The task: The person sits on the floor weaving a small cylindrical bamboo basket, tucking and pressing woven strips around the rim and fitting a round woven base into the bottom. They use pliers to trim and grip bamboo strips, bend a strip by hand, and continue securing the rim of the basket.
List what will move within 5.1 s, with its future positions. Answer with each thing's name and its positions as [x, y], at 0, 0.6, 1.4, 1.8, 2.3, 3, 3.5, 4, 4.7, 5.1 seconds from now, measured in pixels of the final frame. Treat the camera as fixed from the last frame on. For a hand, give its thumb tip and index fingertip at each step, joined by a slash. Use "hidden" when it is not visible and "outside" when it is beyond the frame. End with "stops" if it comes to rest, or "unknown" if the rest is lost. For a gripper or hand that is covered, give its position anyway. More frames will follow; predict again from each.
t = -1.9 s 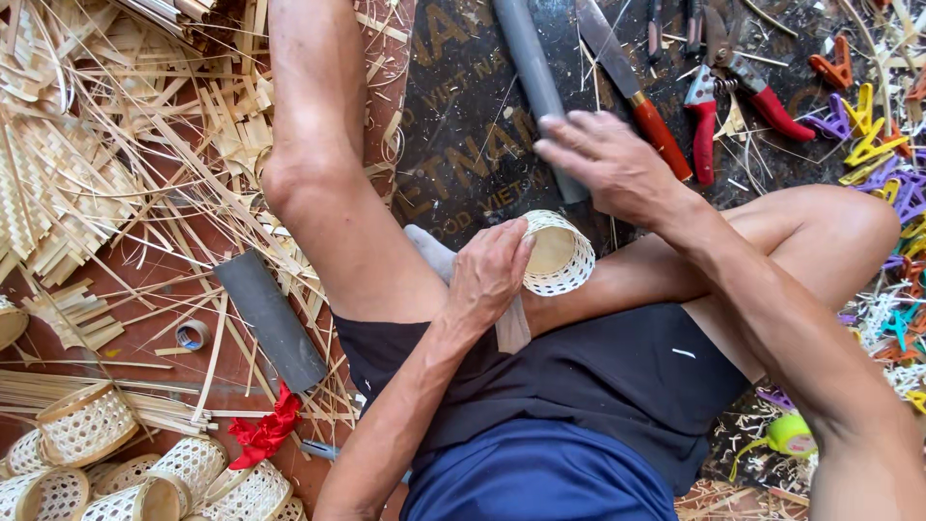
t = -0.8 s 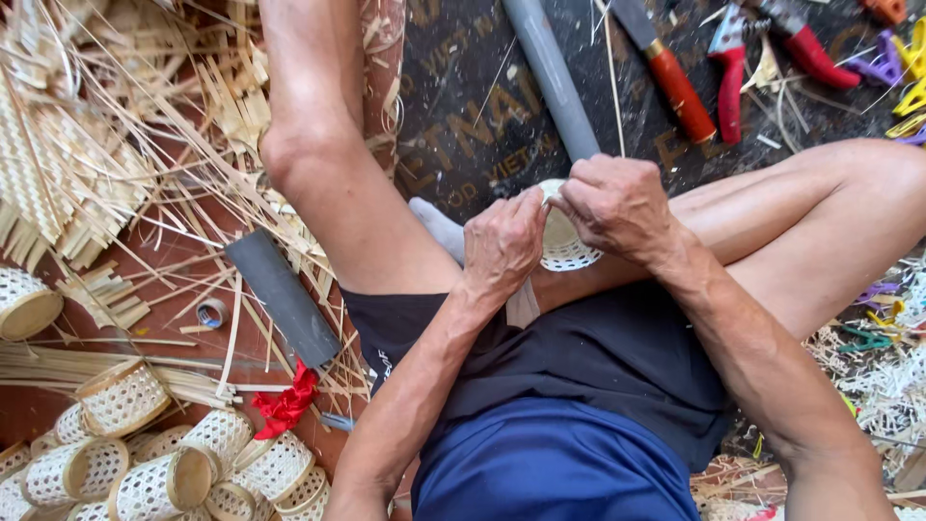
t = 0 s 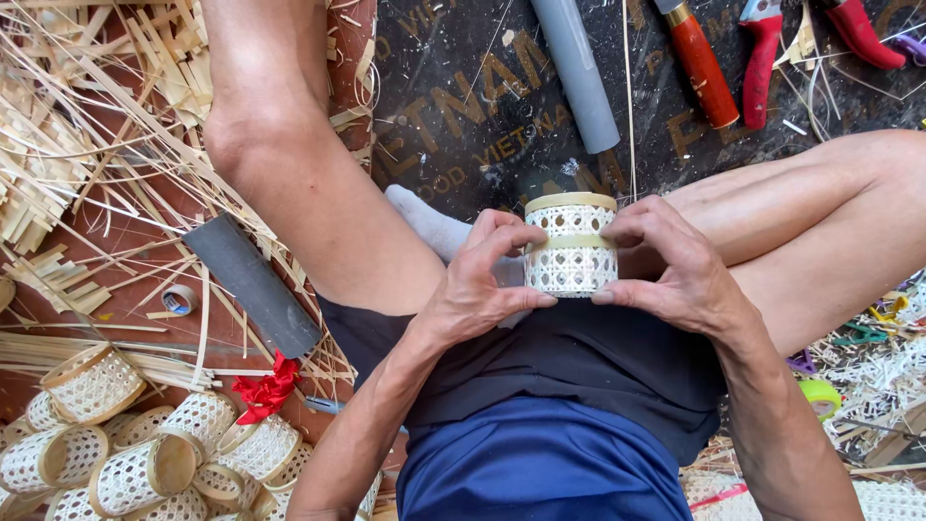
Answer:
small woven bamboo basket: [570, 246] [570, 235] [547, 188] [550, 182] [551, 178] [546, 173] [548, 182] [554, 185] [540, 194] [545, 195]
left hand: [551, 304]/[542, 239] [546, 283]/[527, 238] [512, 196]/[503, 182] [518, 191]/[507, 180] [522, 206]/[509, 196] [507, 142]/[521, 104] [518, 139]/[526, 129] [522, 168]/[512, 129] [524, 157]/[523, 136] [518, 159]/[526, 143]
right hand: [600, 293]/[607, 233] [602, 291]/[618, 238] [583, 191]/[590, 168] [599, 164]/[603, 157] [600, 197]/[605, 187] [565, 138]/[581, 122] [536, 136]/[546, 118] [608, 190]/[611, 177] [561, 146]/[568, 144] [569, 144]/[584, 157]

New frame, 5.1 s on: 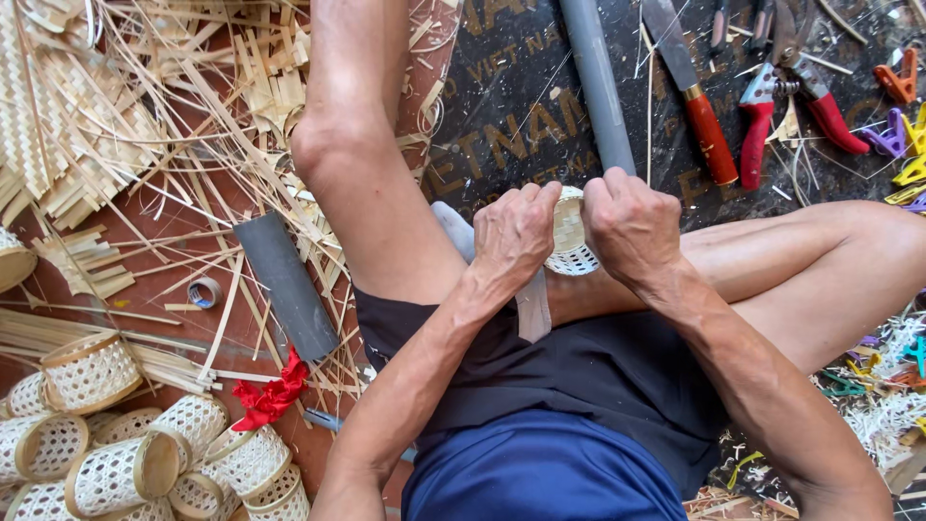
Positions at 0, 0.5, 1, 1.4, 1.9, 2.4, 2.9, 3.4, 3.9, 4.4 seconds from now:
small woven bamboo basket: [572, 234] [575, 233] [577, 237] [588, 243] [632, 202] stops
long narrow gray pipe: [595, 75] [595, 75] [595, 75] [595, 75] [595, 75] [595, 75] [595, 75] [595, 75] [595, 75] [437, 17]
left hand: [546, 205]/[554, 192] [542, 236]/[524, 196] [538, 249]/[534, 215] [532, 234]/[526, 211] [544, 235]/[515, 200] [502, 233]/[504, 217] [517, 235]/[519, 220] [511, 216]/[517, 206] outside outside
right hand: [591, 197]/[604, 208] [618, 230]/[626, 215] [604, 250]/[608, 240] [613, 206]/[646, 176] [644, 108]/[675, 78] [802, 77]/[798, 75] [780, 65]/[780, 59] outside outside outside

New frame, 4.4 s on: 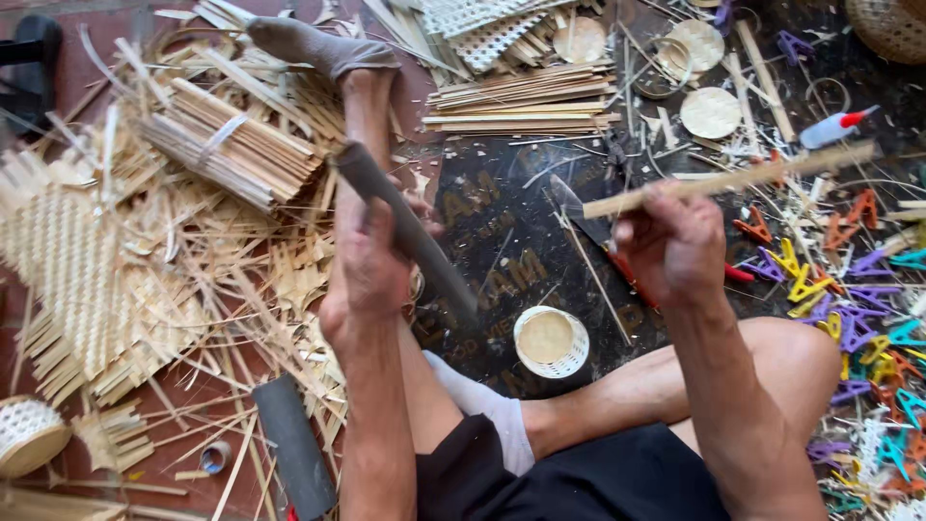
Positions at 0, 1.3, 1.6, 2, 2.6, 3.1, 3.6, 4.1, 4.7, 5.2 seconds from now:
long narrow gray pipe: [409, 234] [557, 479] [548, 451] [524, 328] [569, 489] [482, 380] [555, 419] [473, 369] [173, 402] [261, 299]
pale flat bamboo strip: [731, 179] [555, 394] [509, 357] [525, 362] [577, 480] [554, 344] [571, 404] [511, 327] [323, 297] [182, 274]
left hand: [382, 207]/[399, 190] [511, 438]/[594, 470] [502, 427]/[568, 456] [522, 358]/[501, 302] [556, 437]/[626, 448] [544, 362]/[533, 310] [542, 407]/[573, 413] [473, 377]/[485, 322] [233, 398]/[203, 378] [310, 324]/[216, 278]
right hand: [655, 191]/[647, 202] [553, 348]/[517, 355] [477, 319]/[450, 330] [525, 390]/[529, 360] [609, 424]/[551, 419] [568, 385]/[575, 388] [591, 406]/[580, 340] [541, 338]/[555, 285] [466, 299]/[461, 283] [534, 119]/[544, 113]

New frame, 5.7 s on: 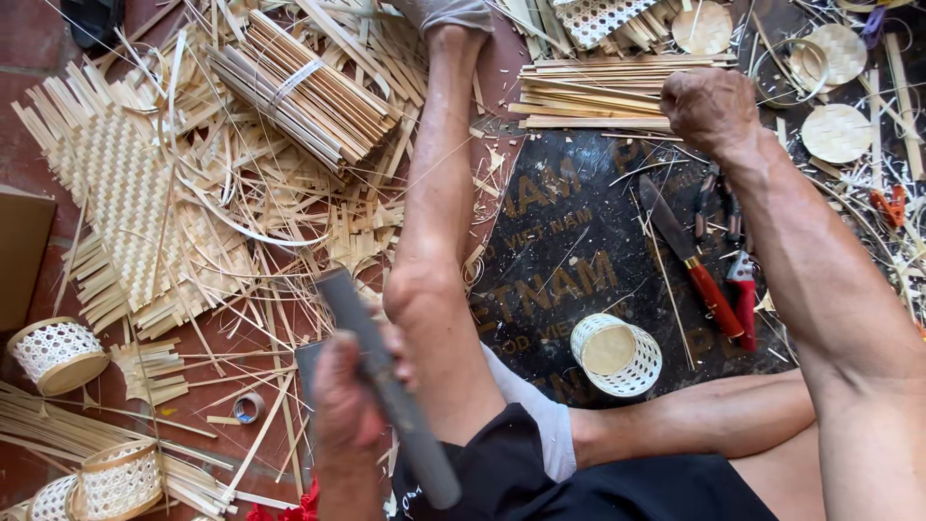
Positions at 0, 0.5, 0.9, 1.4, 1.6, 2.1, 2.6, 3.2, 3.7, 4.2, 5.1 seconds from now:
long narrow gray pipe: [388, 385] [515, 398] [547, 370] [573, 419] [571, 421] [574, 458] [603, 489] [558, 444] [623, 435] [587, 400] [484, 401]
yellowish flat bamboo strip: hidden [594, 80] [756, 235] [746, 419] [750, 437] [680, 486] [517, 399] [663, 462] [616, 407] [610, 398] [518, 375]
left hand: [335, 338]/[373, 311] [497, 327]/[522, 323] [540, 319]/[555, 301] [540, 381]/[593, 382] [554, 378]/[591, 392] [540, 434]/[599, 447] [578, 475]/[618, 474] [563, 421]/[588, 397] [613, 455]/[631, 414] [607, 424]/[589, 364] [492, 368]/[498, 319]
right hand: [651, 86]/[663, 103] [620, 98]/[634, 113] [697, 232]/[688, 232] [675, 397]/[665, 383] [667, 402]/[660, 388] [774, 502]/[742, 459] [564, 370]/[519, 374] [739, 506]/[715, 477] [659, 369]/[608, 355] [644, 415]/[642, 416] [547, 396]/[560, 364]

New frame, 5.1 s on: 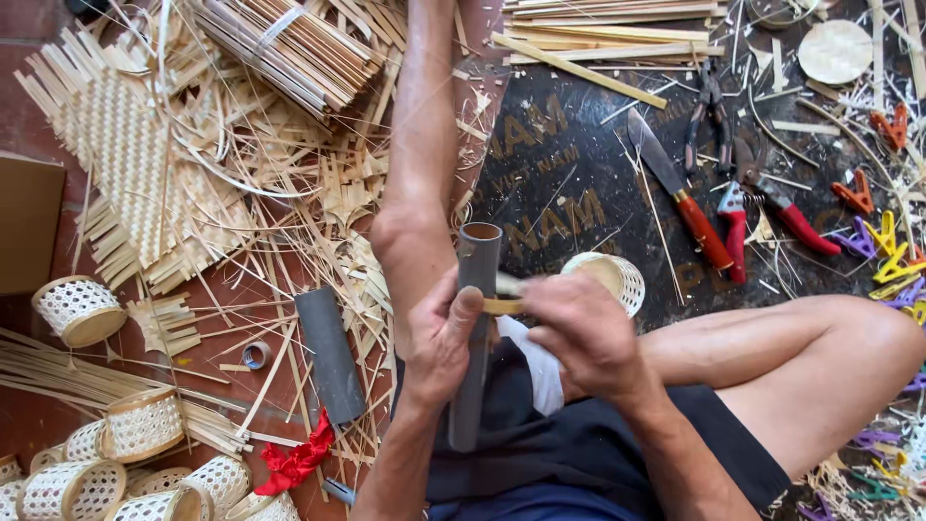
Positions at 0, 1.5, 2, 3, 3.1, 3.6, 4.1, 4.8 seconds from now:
long narrow gray pipe: [472, 336] [367, 280] stops
yellowish flat bamboo strip: [501, 305] [496, 285] [523, 263] [566, 289] [558, 294] [537, 341] [528, 341] [526, 353]
dark-handled pliers: [709, 113] [709, 113] [701, 80] [598, 310] [590, 314] [568, 357] [558, 358] [554, 375]
left hand: [473, 297]/[484, 256] [488, 312]/[494, 299] [514, 272]/[523, 263] [555, 303]/[562, 292] [554, 306]/[559, 296] [533, 346]/[534, 344] [531, 349]/[528, 343] [524, 362]/[521, 358]
right hand: [529, 324]/[539, 290] [758, 227]/[764, 223] [678, 112]/[714, 98] [588, 327]/[590, 285] [585, 334]/[596, 301] [563, 391]/[571, 385] [545, 366]/[563, 354] [541, 401]/[551, 403]

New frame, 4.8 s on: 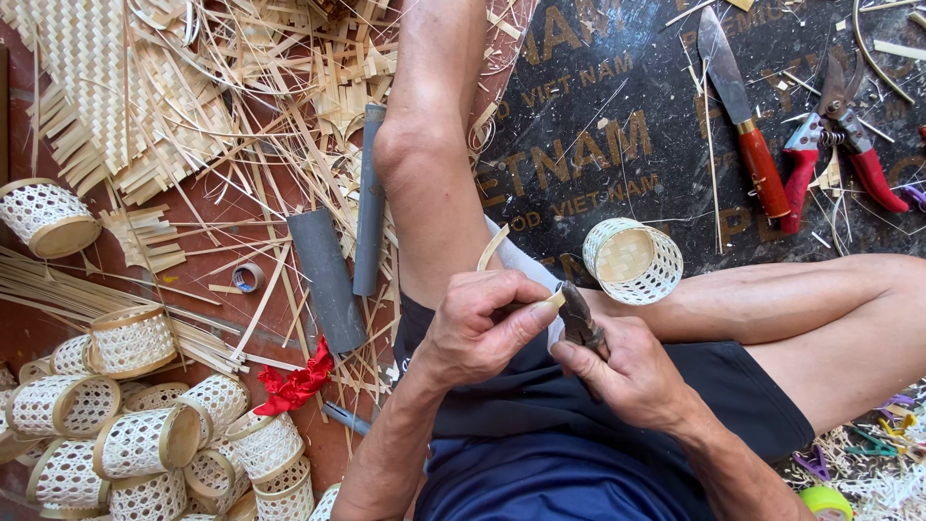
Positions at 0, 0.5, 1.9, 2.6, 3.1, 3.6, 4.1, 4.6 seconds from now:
yellowish flat bamboo strip: [554, 300] [542, 309] [568, 335] [536, 364] [634, 253] [657, 291] [598, 323] [587, 345]
dark-handled pliers: [582, 326] [569, 349] [593, 351] [665, 331] [690, 319] [686, 317] [627, 343] [608, 368]
left hand: [551, 310]/[547, 305] [537, 319]/[531, 318] [541, 332]/[527, 314] [410, 222]/[460, 184] [620, 272]/[638, 259] [655, 308]/[655, 299] [596, 336]/[600, 329] [588, 361]/[577, 350]
right hand: [559, 349]/[568, 350] [555, 367]/[562, 389] [569, 372]/[581, 371] [632, 342]/[619, 325] [656, 338]/[660, 311] [658, 326]/[689, 316] [603, 370]/[594, 337] [594, 396]/[592, 401]

